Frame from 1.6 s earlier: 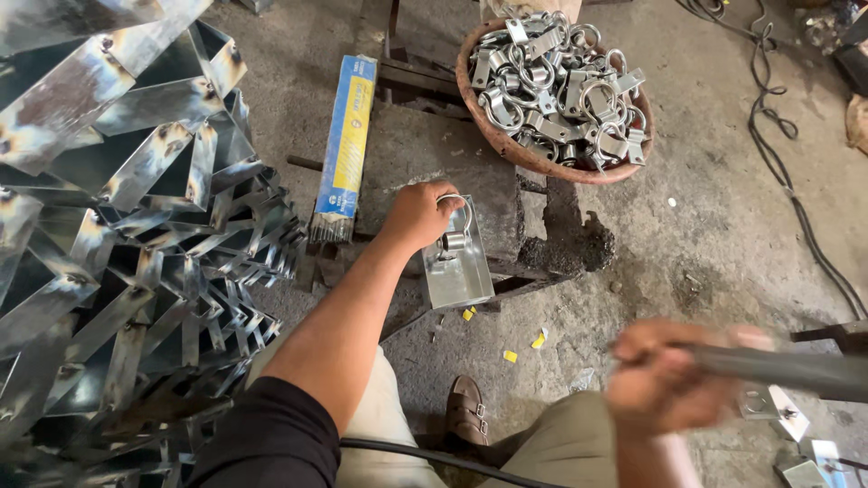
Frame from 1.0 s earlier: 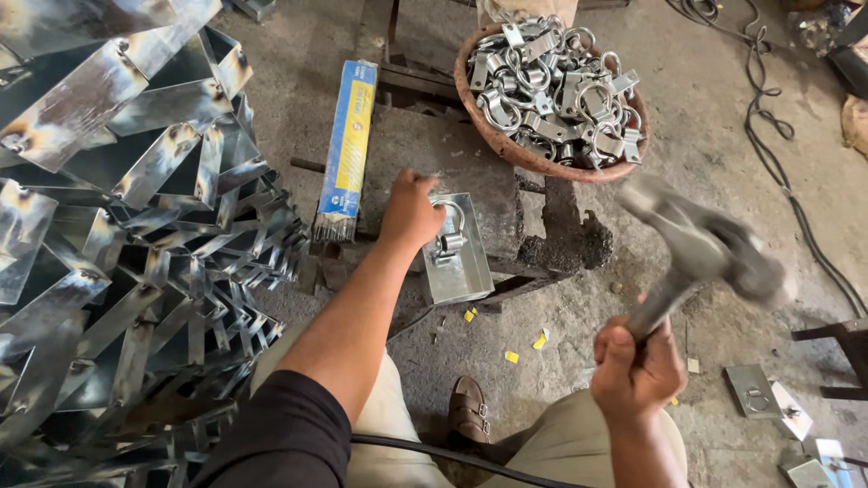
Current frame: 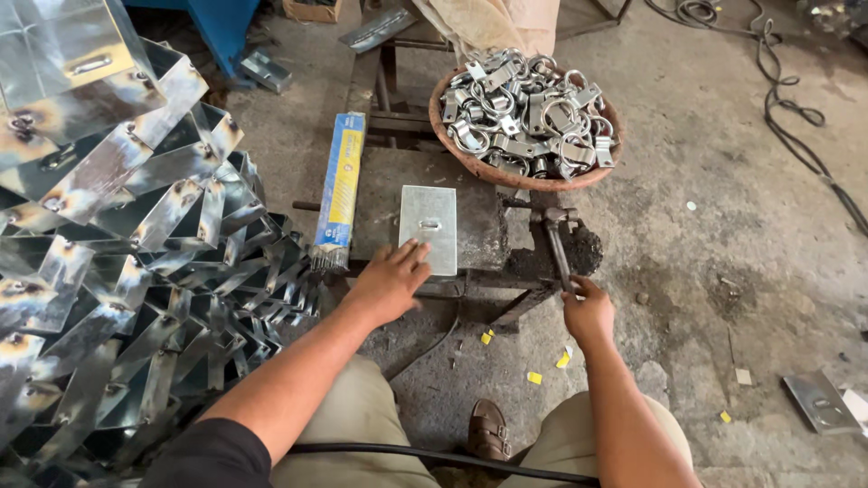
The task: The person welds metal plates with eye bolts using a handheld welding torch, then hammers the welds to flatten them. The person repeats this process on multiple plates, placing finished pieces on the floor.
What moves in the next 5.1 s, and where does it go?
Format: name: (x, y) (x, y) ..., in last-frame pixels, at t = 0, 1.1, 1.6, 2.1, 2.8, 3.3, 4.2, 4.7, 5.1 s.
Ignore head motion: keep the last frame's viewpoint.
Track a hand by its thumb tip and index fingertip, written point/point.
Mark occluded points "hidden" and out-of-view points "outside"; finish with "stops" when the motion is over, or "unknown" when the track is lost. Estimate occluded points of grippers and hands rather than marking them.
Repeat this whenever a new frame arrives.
black welding torch with cable: hidden (767, 383) (572, 254) (508, 253) (493, 261) (491, 262) (520, 247) (527, 246) (542, 254)
slotted sheet-metal box: (429, 230) (440, 216) (439, 217) (439, 220) (438, 219) (437, 218) (437, 219) (438, 217) (425, 217)
steel ring with tab: (430, 225) (442, 208) (440, 210) (441, 213) hidden hidden (438, 215) (437, 210) (422, 204)
left hand: (422, 300)/(427, 263) (433, 201)/(438, 196) (429, 202)/(433, 198) (427, 209)/(436, 203) (427, 208)/(435, 201) (424, 211)/(430, 200) (427, 205)/(432, 201) (439, 222)/(401, 204) (450, 252)/(393, 228)
right hand: (566, 292)/(573, 274) (805, 391)/(794, 366) (594, 261)/(588, 236) (492, 280)/(519, 243) (476, 291)/(504, 249) (473, 293)/(502, 249) (495, 273)/(534, 237) (507, 267)/(542, 236) (522, 270)/(557, 240)

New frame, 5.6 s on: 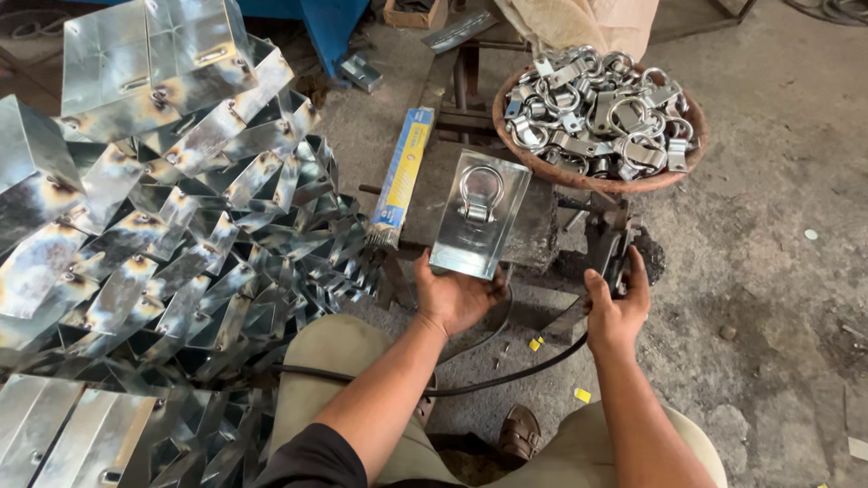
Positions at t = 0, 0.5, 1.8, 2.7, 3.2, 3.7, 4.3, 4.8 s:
black welding torch with cable: (609, 251) (585, 259) (537, 273) (575, 265) (479, 281) (477, 275) stops
steel ring with tab: (479, 197) (486, 224) hidden (493, 226) stops
left hand: (428, 247)/(491, 254) (439, 264)/(441, 197) (440, 256)/(447, 197) (482, 265)/(475, 232) (501, 388)/(505, 360) (504, 381)/(508, 351) (507, 379)/(518, 345) (510, 375)/(509, 349)
right hand: (593, 271)/(632, 245) (562, 279)/(596, 247) (521, 294)/(548, 264) (570, 285)/(575, 257) (489, 311)/(489, 288) (483, 302)/(487, 279) (482, 302)/(486, 279) (488, 296)/(491, 273)

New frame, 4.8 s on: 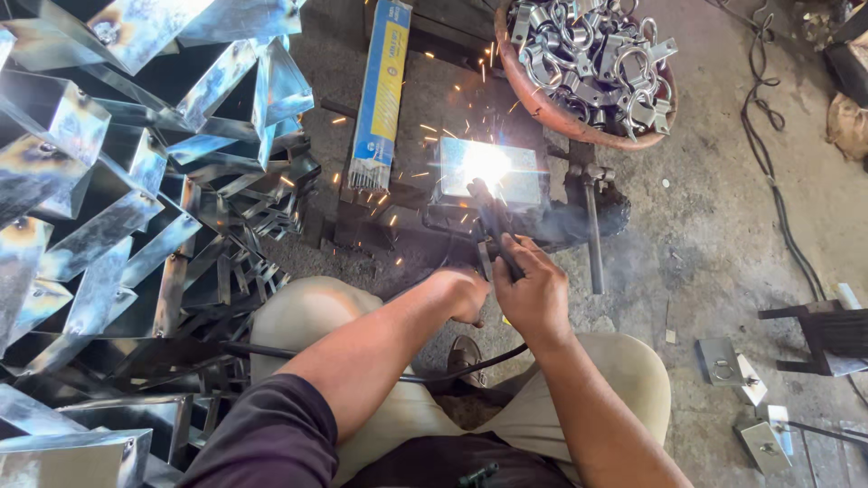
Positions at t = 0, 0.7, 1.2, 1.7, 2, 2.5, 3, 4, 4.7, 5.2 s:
black welding torch with cable: (492, 228) (688, 325) hidden hidden hidden hidden hidden hidden hidden hidden
slotted sheet-metal box: (490, 174) (490, 174) (490, 183) (647, 245) (746, 356) outside (590, 444) hidden hidden hidden
steel ring with tab: (491, 176) (491, 176) (492, 173) (643, 281) (742, 330) (649, 401) (595, 443) hidden hidden hidden
slotted sheet-metal box: hidden hidden hidden hidden hidden hidden hidden outside (509, 187) (499, 182)
left hand: (478, 329)/(473, 303) (471, 266)/(468, 236) (452, 215)/(463, 131) (656, 300)/(741, 195) (741, 326)/(724, 249) (604, 323)/(603, 293) (479, 303)/(471, 271) outside (501, 165)/(493, 166) (511, 196)/(516, 172)
right hand: (500, 259)/(507, 233) (742, 343)/(677, 317) (631, 430)/(603, 420) (697, 398)/(733, 334) (807, 454)/(831, 394) outside (553, 478)/(581, 487) (615, 237)/(619, 223) (538, 247)/(541, 236) (510, 239)/(512, 225)

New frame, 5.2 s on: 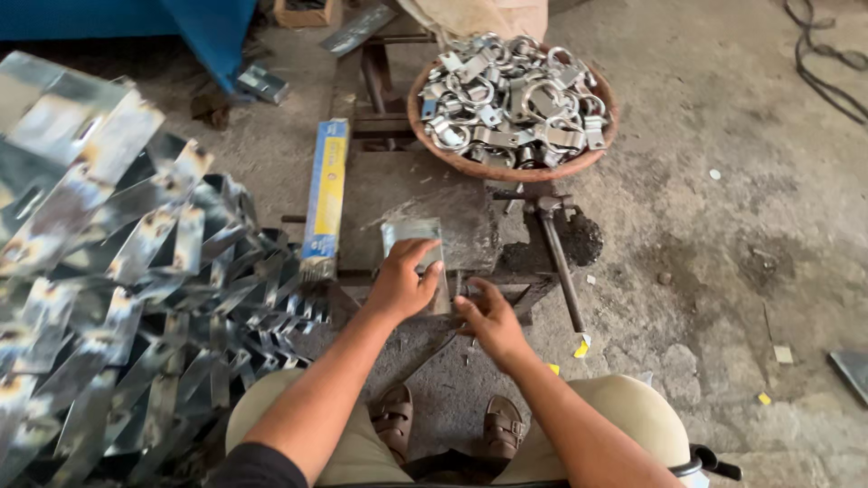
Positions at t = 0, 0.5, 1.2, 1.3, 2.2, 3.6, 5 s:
ball-peen hammer: (557, 258) (557, 258) (557, 258) (557, 258) (556, 215) (542, 249) (558, 263)
slotted sheet-metal box: (414, 260) (432, 286) (430, 271) (430, 271) (412, 279) (408, 282) (412, 227)
steel ring with tab: hidden (487, 113) (497, 210) (485, 246) (426, 256) (427, 259) (423, 217)
left hand: (439, 266)/(438, 243) (511, 137)/(494, 108) (482, 170)/(483, 177) (477, 201)/(479, 207) (432, 224)/(424, 220) (420, 236)/(411, 223) (421, 211)/(415, 206)
right hand: (459, 304)/(470, 286) (459, 304)/(475, 290) (517, 272)/(560, 241) (511, 276)/(546, 242) (571, 276)/(583, 256) (556, 300)/(576, 281) (741, 432)/(741, 434)

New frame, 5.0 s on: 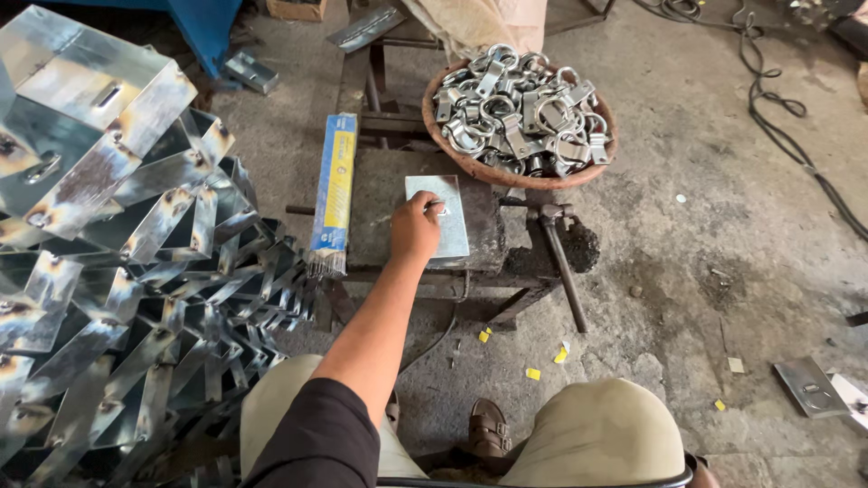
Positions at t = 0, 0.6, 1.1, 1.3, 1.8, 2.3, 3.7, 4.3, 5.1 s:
black welding torch with cable: hidden (601, 259) (497, 255) (490, 257) (488, 259) (483, 260) (507, 251) (525, 255) (547, 264)
left hand: (439, 204)/(434, 199) (437, 208)/(436, 203) (438, 210)/(436, 207) (438, 211)/(436, 208) (437, 210)/(435, 206) (435, 208)/(435, 204) (433, 208)/(429, 200) (462, 248)/(409, 224) (419, 247)/(404, 214)
right hand: (713, 429)/(711, 432) (631, 249)/(605, 248) (478, 276)/(509, 243) (470, 278)/(503, 245) (467, 282)/(500, 246) (463, 285)/(496, 246) (482, 269)/(518, 238) (502, 268)/(532, 242) (533, 275)/(556, 254)

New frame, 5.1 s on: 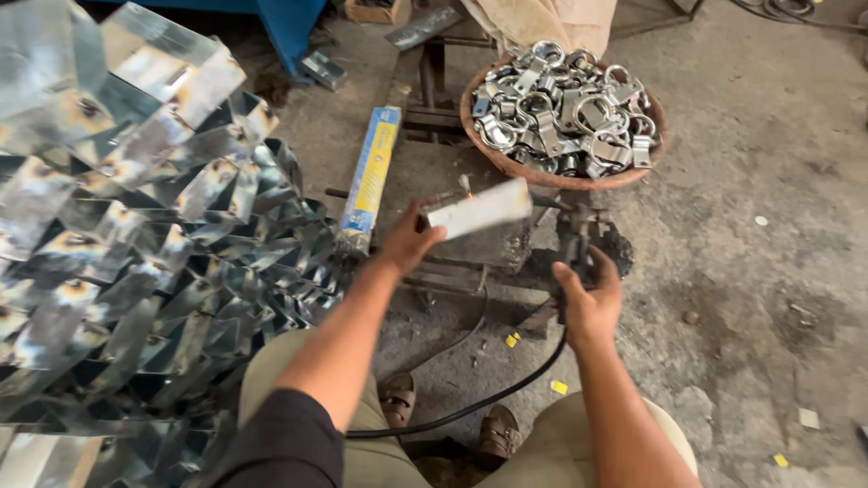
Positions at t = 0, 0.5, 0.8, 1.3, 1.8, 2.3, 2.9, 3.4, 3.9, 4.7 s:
black welding torch with cable: (574, 258) (514, 262) (509, 263) (508, 263) (507, 264) (525, 261) (452, 271) (451, 267) stops
slotted sheet-metal box: (477, 210) (466, 230) stops
steel ring with tab: (465, 184) (468, 224) (472, 220) (471, 219) (469, 218) (468, 217) (456, 219) hidden hidden hidden
left hand: (445, 230)/(435, 197) (416, 260)/(423, 197) (419, 258)/(425, 193) (422, 257)/(426, 194) (422, 257)/(428, 194) (425, 258)/(433, 184) (462, 365)/(468, 336) (448, 363)/(459, 334) (447, 360)/(454, 336) (452, 361)/(460, 330)
right hand: (558, 267)/(585, 248) (497, 282)/(525, 256) (491, 283)/(518, 254) (492, 283)/(519, 252) (491, 284)/(517, 253) (527, 264)/(529, 245) (460, 295)/(464, 270) (454, 292)/(459, 266) stops

